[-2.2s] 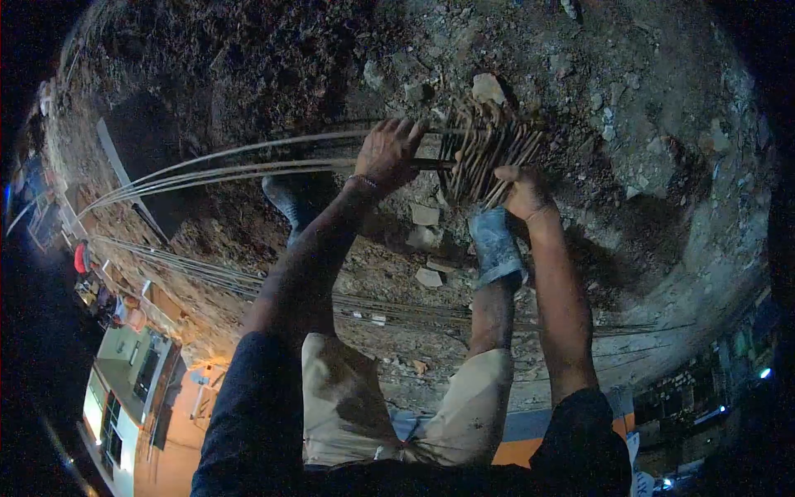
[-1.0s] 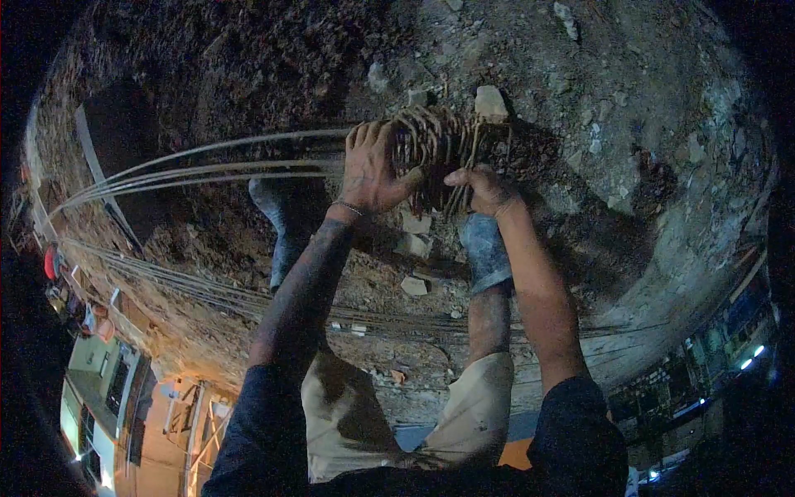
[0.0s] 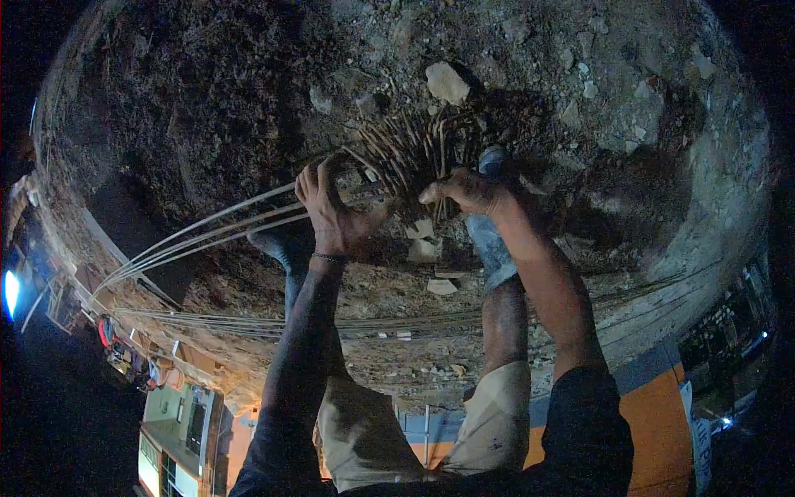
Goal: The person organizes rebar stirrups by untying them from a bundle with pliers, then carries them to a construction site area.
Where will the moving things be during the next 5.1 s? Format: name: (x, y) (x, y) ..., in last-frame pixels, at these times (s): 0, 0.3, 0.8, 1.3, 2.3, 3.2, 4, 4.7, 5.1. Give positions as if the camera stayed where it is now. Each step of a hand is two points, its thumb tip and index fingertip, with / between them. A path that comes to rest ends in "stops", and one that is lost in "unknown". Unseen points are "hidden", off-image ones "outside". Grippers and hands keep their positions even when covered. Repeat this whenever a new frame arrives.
bundle of rusty rebar stirrups: (405, 155) (409, 165) (404, 166) (410, 169) (402, 156) (407, 152) (386, 147) (370, 152) (365, 156)
bunch of long steel rebar rods: (217, 229) (223, 228) (233, 222) (245, 216) (256, 211) (252, 208) (238, 210) (226, 216) (227, 222)
left hand: (379, 199)/(332, 155) (367, 200)/(324, 168) (308, 224)/(332, 204) (280, 211)/(302, 172) (418, 219)/(419, 182) (411, 194)/(412, 168) (406, 183)/(404, 165) (385, 167)/(387, 162) (377, 178)/(384, 160)
right hand: (427, 200)/(424, 200) (429, 205)/(423, 209) (419, 203)/(432, 203) (426, 205)/(435, 211) (426, 215)/(433, 206) (459, 214)/(457, 184) (473, 182)/(476, 173) (485, 179)/(494, 174) (505, 177)/(494, 178)

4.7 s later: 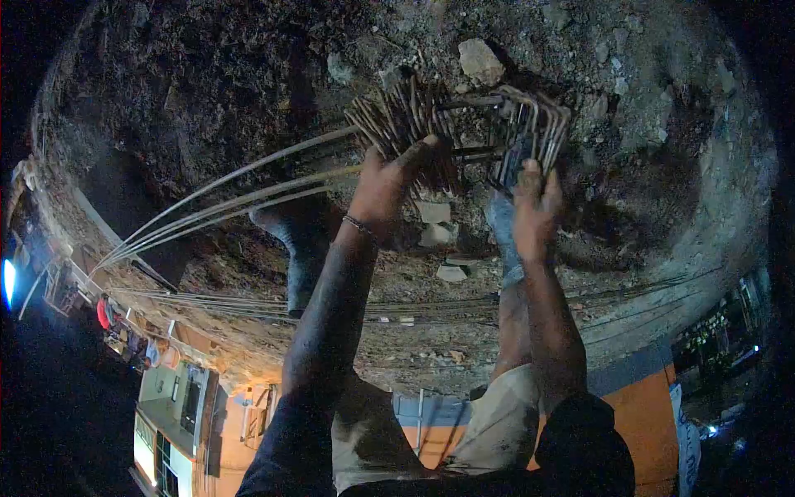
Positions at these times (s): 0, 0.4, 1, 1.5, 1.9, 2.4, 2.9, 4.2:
bundle of rusty rebar stirrups: (402, 127) (397, 131) (390, 136) (361, 147) (285, 169) (200, 209) (169, 215) (171, 212)
bunch of long steel rebar rods: (230, 195) (229, 202) (219, 207) (189, 224) (155, 239) (130, 255) (129, 250) (135, 241)
left hand: (423, 145)/(423, 139) (411, 156)/(418, 137) (409, 153)/(420, 143) (347, 169)/(359, 149) (283, 207)/(285, 184) (192, 237)/(191, 220) (174, 230)/(178, 229) (183, 216)/(186, 224)
right hand: (527, 168)/(532, 163) (551, 169)/(537, 168) (508, 150)/(496, 154) (393, 189)/(425, 157) (303, 198)/(331, 164) (226, 227)/(235, 207) (179, 229)/(199, 216) (194, 229)/(212, 211)

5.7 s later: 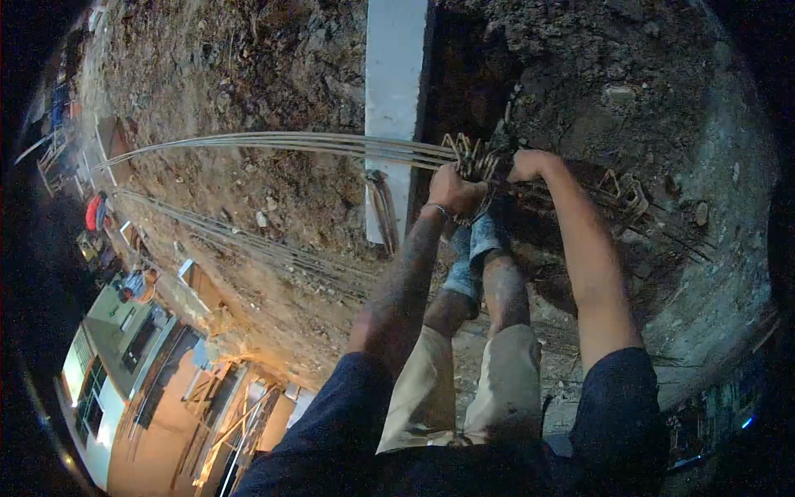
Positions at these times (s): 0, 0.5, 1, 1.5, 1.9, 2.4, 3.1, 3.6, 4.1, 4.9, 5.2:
bundle of rusty rebar stirrups: (475, 162) (446, 161) (303, 150) (262, 147) (255, 146) (246, 145) (255, 148) (246, 144) (215, 149) (217, 134) (201, 132)
bunch of long steel rebar rods: (335, 144) (311, 147) (268, 142) (259, 142) (249, 142) (253, 138) (303, 140) (232, 141) (215, 143) (216, 141) (201, 142)
left hand: (484, 191)/(452, 185) (437, 190)/(424, 162) (309, 158)/(304, 145) (287, 153)/(275, 158) (286, 152)/(275, 152) (272, 141)/(265, 143) (248, 125)/(249, 117) (266, 126)/(267, 132) (250, 136)/(246, 144) (251, 136)/(246, 137) (221, 135)/(228, 135)
right hand: (513, 181)/(528, 174) (508, 214)/(521, 203) (496, 206)/(518, 201) (487, 202)/(511, 194) (447, 167)/(464, 161) (460, 140)/(473, 136) (319, 153)/(353, 162) (339, 159)/(348, 161) (242, 157)/(254, 140) (257, 135)/(264, 135) (229, 148)/(236, 139)

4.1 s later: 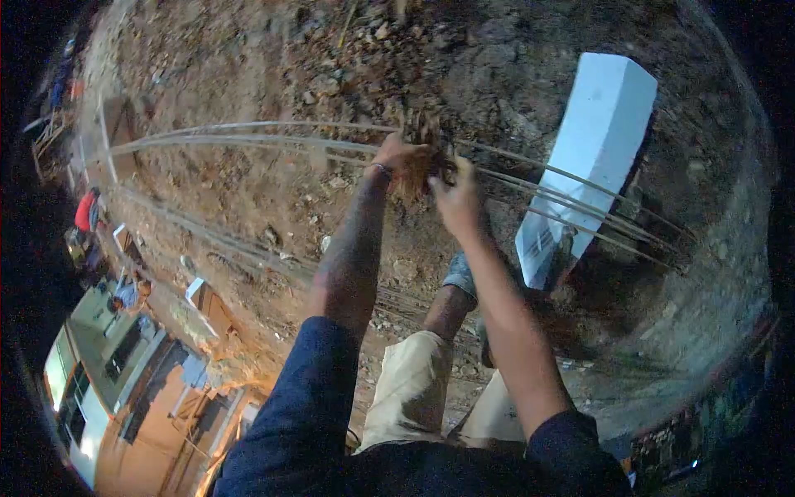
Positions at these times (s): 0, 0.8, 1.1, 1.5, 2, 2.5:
bundle of rusty rebar stirrups: (420, 155) (385, 130) (363, 118) (350, 121) (223, 135) (239, 132)
bunch of long steel rebar rods: (354, 142) (342, 139) (320, 134) (269, 133) (173, 137) (161, 139)
left hand: (426, 147)/(408, 156) (395, 144)/(378, 143) (379, 133)/(383, 135) (368, 137)/(357, 135) (242, 138)/(235, 145) (194, 134)/(205, 140)
right hand: (433, 176)/(459, 157) (449, 150)/(463, 153) (384, 154)/(399, 144) (378, 148)/(391, 143) (295, 114)/(305, 96) (217, 127)/(233, 115)

